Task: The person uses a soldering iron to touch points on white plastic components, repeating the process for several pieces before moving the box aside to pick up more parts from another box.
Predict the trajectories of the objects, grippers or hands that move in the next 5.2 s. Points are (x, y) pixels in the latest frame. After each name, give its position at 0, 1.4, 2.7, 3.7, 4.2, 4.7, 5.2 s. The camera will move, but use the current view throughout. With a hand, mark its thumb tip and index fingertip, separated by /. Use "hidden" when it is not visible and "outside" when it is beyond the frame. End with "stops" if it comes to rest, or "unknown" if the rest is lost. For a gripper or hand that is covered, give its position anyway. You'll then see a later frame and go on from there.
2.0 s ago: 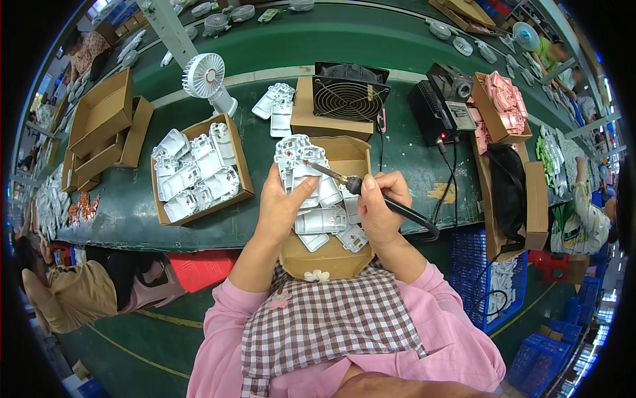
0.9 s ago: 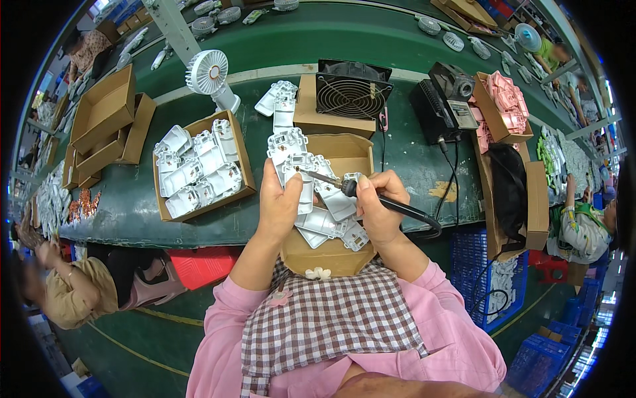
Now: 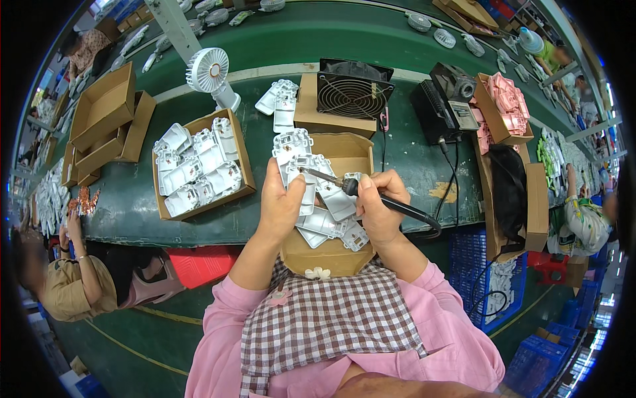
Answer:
black soldering iron: (363, 191) (367, 189) (366, 188) (402, 168) (403, 167) (394, 192) (378, 196)
bunch of white plastic housings: (295, 164) (307, 167) (312, 168) (324, 160) (313, 156) (316, 165) (310, 174)
left hand: (302, 176)/(300, 156) (301, 168)/(304, 162) (307, 172)/(306, 168) (331, 179)/(313, 157) (317, 167)/(305, 157) (316, 175)/(315, 167) (311, 173)/(316, 169)
right hand: (361, 180)/(368, 190) (366, 179)/(375, 191) (365, 178)/(373, 190) (411, 166)/(412, 158) (417, 165)/(409, 165) (388, 181)/(392, 191) (382, 184)/(387, 197)

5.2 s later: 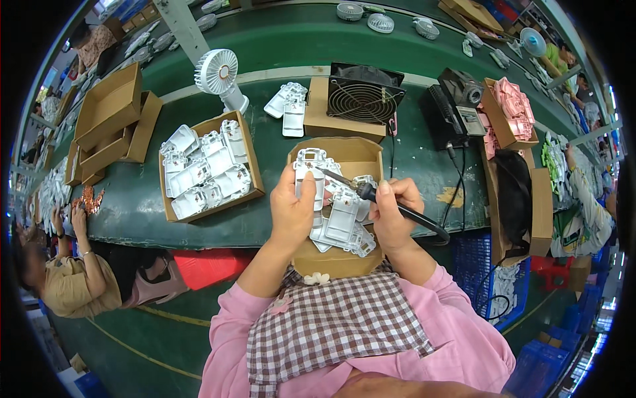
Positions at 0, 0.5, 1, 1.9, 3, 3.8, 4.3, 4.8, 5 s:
black soldering iron: (378, 197) (376, 196) (374, 194) (376, 194) (409, 169) (391, 179) (397, 173) (396, 176) (406, 167)
bunch of white plastic housings: (310, 173) (309, 172) (311, 174) (314, 175) (328, 188) hidden hidden hidden hidden
left hand: (311, 173)/(316, 169) (310, 173)/(315, 170) (311, 174)/(315, 171) (314, 176)/(319, 173) (330, 198)/(310, 170) (270, 229)/(250, 217) (262, 197)/(247, 196) (253, 193)/(241, 197) (231, 191)/(223, 201)

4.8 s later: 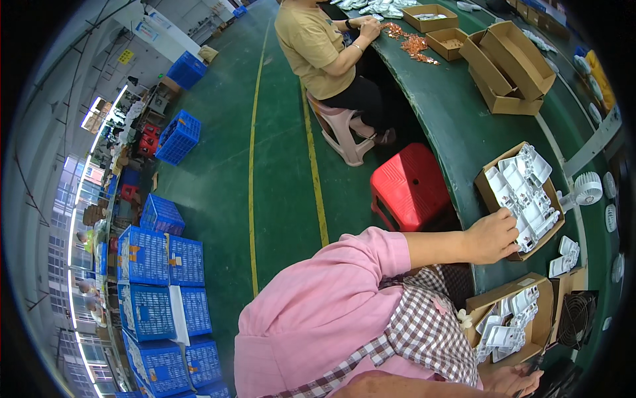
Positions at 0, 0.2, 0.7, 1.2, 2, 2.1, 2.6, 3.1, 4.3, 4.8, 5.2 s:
black soldering iron: (535, 365) (534, 368) (525, 371) (525, 369) (525, 363) (526, 361) (525, 363) (525, 362) (523, 367) (523, 378) (523, 382)
bunch of white plastic housings: hidden hidden hidden hidden (495, 190) (495, 190) (495, 202) (497, 205) (525, 165) (540, 283) (539, 295)
left hand: (513, 251)/(509, 241) (513, 232)/(502, 223) (511, 175)/(521, 179) (524, 173)/(533, 183) (502, 152)/(512, 172) (502, 152)/(512, 171) (494, 171)/(506, 178) (493, 184)/(508, 185) (533, 160)/(537, 165) (546, 284)/(555, 295) (538, 315)/(550, 299)
right hand: (543, 376)/(532, 368) (541, 378)/(533, 372) (534, 370)/(525, 375) (534, 370)/(526, 372) (534, 364)/(526, 368) (534, 363)/(525, 367) (533, 364)/(525, 367) (534, 363)/(526, 367) (532, 368)/(523, 372) (530, 381)/(521, 384) (529, 386)/(523, 387)

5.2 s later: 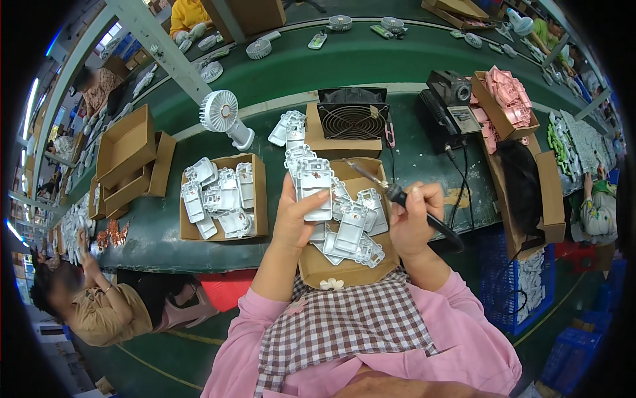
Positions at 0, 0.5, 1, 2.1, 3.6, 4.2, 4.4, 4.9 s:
black soldering iron: (405, 200) (384, 200) (381, 200) (381, 196) (378, 201) stops
left hand: (322, 194)/(314, 169) (330, 188)/(312, 166) (330, 190)/(312, 167) (333, 191)/(315, 168) (315, 184)/(295, 168) (317, 185)/(296, 169) unknown
right hand: (413, 189)/(414, 197) (386, 191)/(390, 199) (382, 190)/(387, 198) (383, 187)/(387, 195) (377, 195)/(383, 199) stops

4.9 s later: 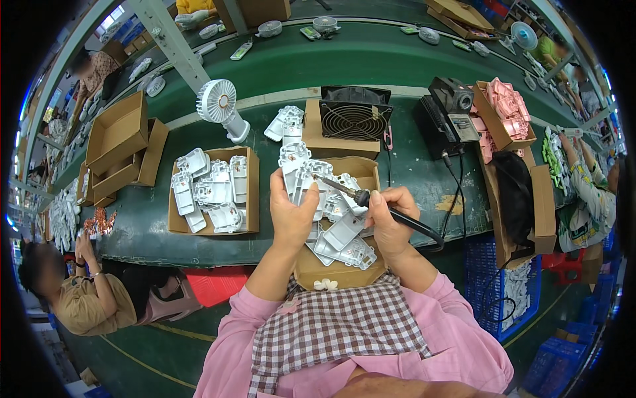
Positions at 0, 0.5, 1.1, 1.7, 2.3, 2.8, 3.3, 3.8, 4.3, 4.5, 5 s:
bunch of white plastic housings: (303, 177) (305, 178) (299, 175) (299, 175) (300, 176) (304, 176) (303, 176) (311, 188) stops
left hand: (315, 185)/(296, 167) (317, 186)/(297, 167) (311, 184)/(302, 168) (311, 182)/(303, 171) (311, 182)/(304, 171) (316, 185)/(309, 176) (321, 189)/(306, 173) (312, 183)/(320, 179) stops

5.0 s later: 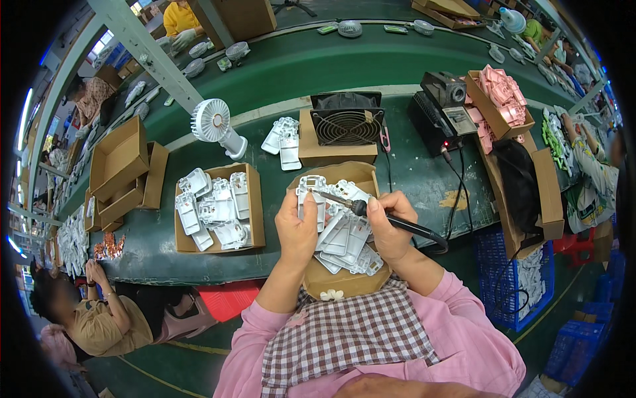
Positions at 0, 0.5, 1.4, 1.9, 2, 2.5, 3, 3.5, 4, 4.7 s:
black soldering iron: (372, 212) (368, 211) (370, 212) (370, 210) (378, 211) (402, 206) (481, 219) (463, 212) (457, 203) (415, 210)
worn cardboard box of loose white parts: (338, 229) (338, 229) (338, 229) (338, 229) (338, 229) (334, 227) (275, 155) (284, 58) (276, 70) (276, 70)
left hand: (311, 194)/(317, 190) (313, 194)/(319, 194) (308, 195)/(314, 189) (310, 195)/(316, 190) (312, 195)/(316, 190) (294, 247)/(284, 247) (204, 180)/(215, 181) (279, 56)/(288, 59) (294, 59)/(298, 63) (147, 155)/(141, 158)
right hand: (368, 203)/(375, 210) (365, 203)/(372, 209) (368, 203)/(375, 210) (367, 202)/(374, 209) (376, 202)/(384, 211) (408, 193)/(411, 203) (493, 213)/(488, 220) (471, 205)/(470, 215) (467, 197)/(465, 208) (419, 200)/(425, 210)

